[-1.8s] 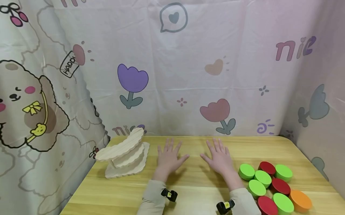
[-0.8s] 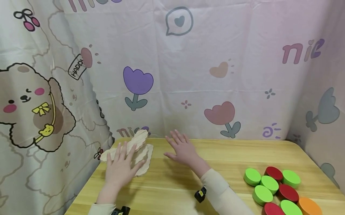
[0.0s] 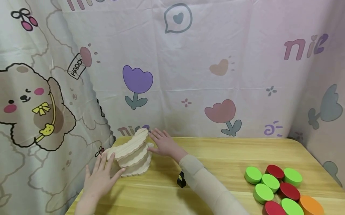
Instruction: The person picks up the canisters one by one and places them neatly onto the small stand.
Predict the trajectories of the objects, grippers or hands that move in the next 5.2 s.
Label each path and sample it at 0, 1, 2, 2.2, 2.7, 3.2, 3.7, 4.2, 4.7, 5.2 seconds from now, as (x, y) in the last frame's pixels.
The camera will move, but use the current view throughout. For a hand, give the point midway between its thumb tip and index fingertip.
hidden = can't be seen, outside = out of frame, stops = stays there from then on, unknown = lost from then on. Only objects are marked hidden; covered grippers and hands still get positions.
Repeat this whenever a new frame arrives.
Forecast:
three-tier wooden stand: (131, 155) (133, 154) (144, 153) (148, 153) (159, 152) (172, 151) (179, 151) (185, 151) (192, 151) (196, 150)
left hand: (114, 162) (115, 160) (126, 155) (130, 154) (142, 151) (153, 149) unknown
right hand: (144, 142) (145, 143) (158, 144) (162, 144) (173, 143) (185, 144) (194, 145) (200, 147) (208, 147) (212, 147)

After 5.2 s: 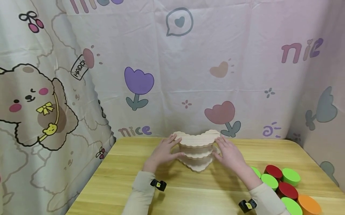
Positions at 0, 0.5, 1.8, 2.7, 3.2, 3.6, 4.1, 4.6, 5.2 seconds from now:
orange round canister: hidden hidden hidden outside outside outside (286, 211) (270, 198) (239, 181)
left hand: (179, 147) (176, 140) (174, 137) unknown
right hand: (212, 147) (217, 151) (265, 200) unknown

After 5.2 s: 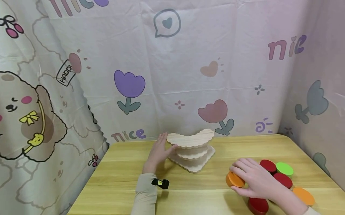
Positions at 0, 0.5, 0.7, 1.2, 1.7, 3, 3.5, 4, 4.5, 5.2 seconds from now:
orange round canister: (235, 180) (216, 169) (211, 165) (199, 157) (192, 144) (175, 131) stops
right hand: (228, 182) (209, 170) (204, 166) (192, 158) (185, 146) (168, 134) (166, 133) (166, 133) (167, 136) (182, 141)

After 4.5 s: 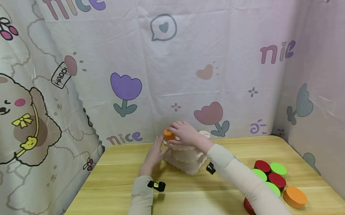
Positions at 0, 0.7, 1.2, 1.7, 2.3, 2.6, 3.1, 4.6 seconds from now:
red round canister: (249, 207) (249, 207) (249, 207) (249, 207) (249, 207) (249, 207) (254, 202) (237, 196)
right hand: (164, 138) (179, 143) (196, 150) (213, 161) (233, 183) (238, 192) (245, 205) (230, 199)

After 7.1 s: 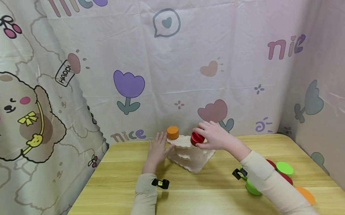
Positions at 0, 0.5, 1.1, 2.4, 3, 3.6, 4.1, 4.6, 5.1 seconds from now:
red round canister: (197, 139) (191, 135) (186, 134) stops
right hand: (192, 139) (185, 136) (180, 135) (184, 136) (198, 141) (217, 149) (229, 161) (240, 174) (246, 183)

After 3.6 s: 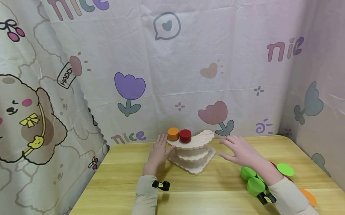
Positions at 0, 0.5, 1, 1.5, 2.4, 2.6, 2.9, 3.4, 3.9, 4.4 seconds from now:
green round canister: (256, 187) (256, 187) (256, 187) (256, 187) (255, 186) (254, 186) (251, 185) (241, 180) (231, 170) (225, 159)
right hand: (217, 150) (229, 162) (240, 175) (247, 184) (248, 189) (247, 189) (244, 188) (234, 183) (224, 173) (219, 162)

